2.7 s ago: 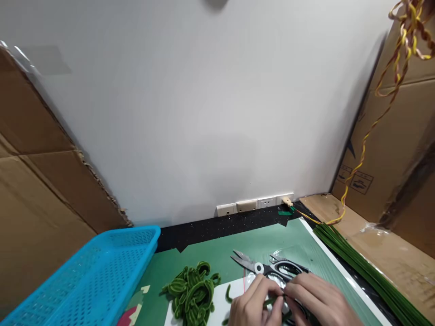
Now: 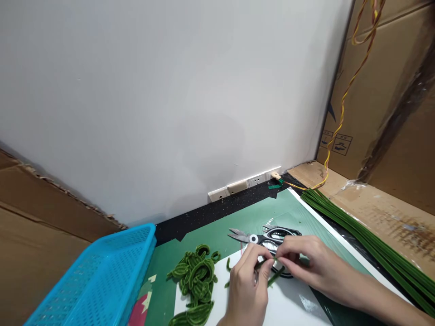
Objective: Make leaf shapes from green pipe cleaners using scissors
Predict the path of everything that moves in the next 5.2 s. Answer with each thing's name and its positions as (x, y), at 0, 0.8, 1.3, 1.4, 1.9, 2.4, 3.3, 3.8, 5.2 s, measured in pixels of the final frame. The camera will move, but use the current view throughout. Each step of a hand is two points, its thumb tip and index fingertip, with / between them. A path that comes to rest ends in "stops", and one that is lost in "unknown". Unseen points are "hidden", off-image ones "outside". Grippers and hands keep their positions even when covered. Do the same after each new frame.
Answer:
left hand: (268, 257)/(273, 264) (273, 257)/(277, 264) (273, 257)/(276, 264) (273, 258)/(277, 265) (274, 260)/(279, 265) (272, 256)/(275, 262) (273, 259)/(278, 263) (275, 261)/(279, 263) (276, 263)/(279, 267)
right hand: (280, 257)/(280, 268) (283, 252)/(282, 262) (284, 252)/(283, 261) (284, 251)/(283, 261) (286, 250)/(284, 261) (285, 256)/(280, 261) (284, 257)/(280, 262) (285, 259)/(282, 267) (285, 261)/(281, 270)

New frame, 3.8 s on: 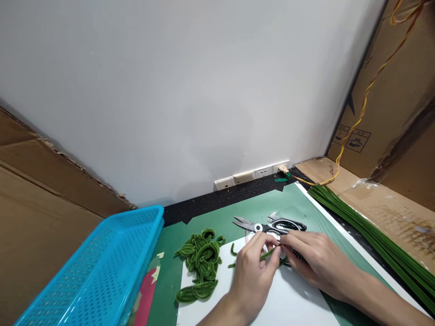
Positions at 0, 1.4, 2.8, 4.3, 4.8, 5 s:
left hand: (278, 248)/(281, 251) (278, 250)/(281, 253) (277, 248)/(280, 255) (279, 254)/(285, 259) stops
right hand: (287, 247)/(284, 254) (288, 248)/(283, 256) (287, 248)/(280, 252) (289, 253)/(288, 263) (288, 251)/(284, 258) (288, 253)/(282, 257)

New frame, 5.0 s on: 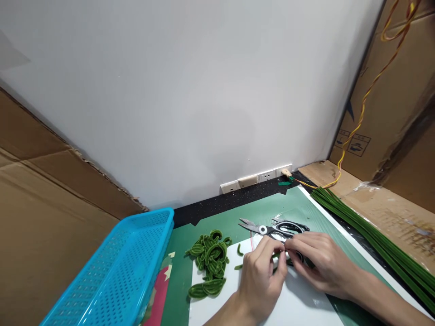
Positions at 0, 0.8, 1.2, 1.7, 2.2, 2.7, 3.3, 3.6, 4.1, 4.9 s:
green pipe cleaner: (277, 256) (275, 258) (279, 250) (284, 255) (287, 251) (287, 248) (287, 248) (290, 247) (293, 253) (294, 255)
left hand: (282, 254)/(288, 257) (283, 250)/(286, 247) (284, 252)/(289, 247) (290, 255)/(295, 255) (288, 253)/(294, 256) (288, 251)/(292, 254) (286, 250)/(290, 256) (286, 251)/(293, 253) (288, 254)/(297, 256) (292, 257)/(298, 258)
right hand: (292, 253)/(286, 256) (292, 249)/(283, 249) (296, 242)/(289, 245) (301, 250)/(293, 253) (299, 250)/(292, 250) (292, 248)/(292, 253) (291, 247)/(292, 253) (290, 245)/(294, 254) (292, 252)/(298, 257) (293, 251)/(300, 257)

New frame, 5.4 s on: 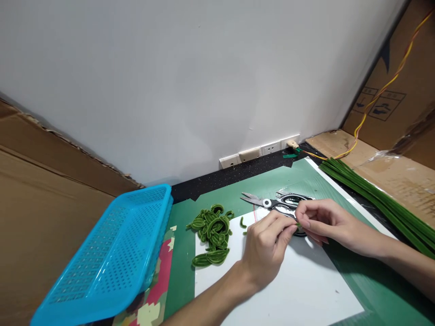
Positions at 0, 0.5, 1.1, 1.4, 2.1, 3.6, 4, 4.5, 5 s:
left hand: (293, 227)/(299, 229) (294, 228)/(300, 229) (294, 228)/(300, 229) (293, 226)/(300, 230) (290, 226)/(297, 218) (295, 232)/(298, 239) (296, 233)/(299, 240) (296, 234)/(298, 245) (296, 235)/(298, 244)
right hand: (297, 222)/(302, 230) (299, 224)/(303, 232) (298, 227)/(306, 234) (297, 226)/(307, 237) (298, 212)/(299, 218) (308, 230)/(298, 231) stops

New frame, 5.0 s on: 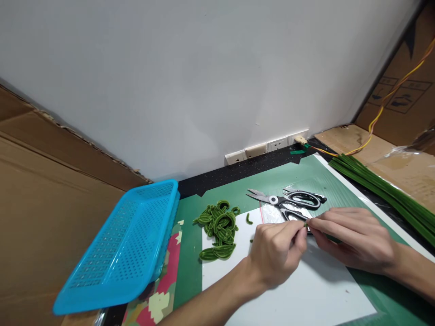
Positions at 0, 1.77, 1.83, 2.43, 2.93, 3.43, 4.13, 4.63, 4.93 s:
green pipe cleaner: (306, 225) (292, 232) (292, 231) (291, 231) (291, 230) (291, 232) (288, 224) (290, 219) (296, 219)
left hand: (304, 231)/(306, 241) (299, 227)/(303, 228) (298, 227)/(303, 228) (297, 227)/(302, 227) (298, 227)/(302, 228) (297, 226)/(302, 229) (295, 222)/(301, 225) (289, 213)/(301, 220) (292, 214)/(302, 221)

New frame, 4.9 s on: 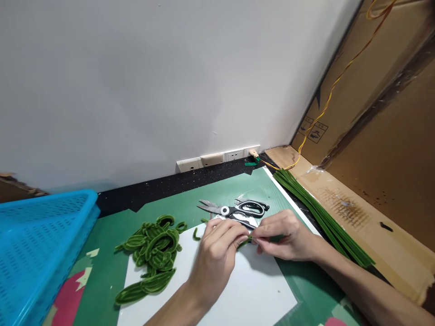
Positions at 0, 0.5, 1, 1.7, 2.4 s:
green pipe cleaner: (245, 236) (240, 228) (246, 226) (249, 219) (249, 221)
left hand: (241, 232)/(249, 238) (239, 229)/(245, 230) (241, 228)/(248, 226) (240, 228)/(241, 243) (241, 232)/(232, 255)
right hand: (257, 241)/(251, 249) (252, 234)/(247, 234) (255, 226)/(252, 230) (268, 203)/(272, 200) (253, 224)/(245, 219)

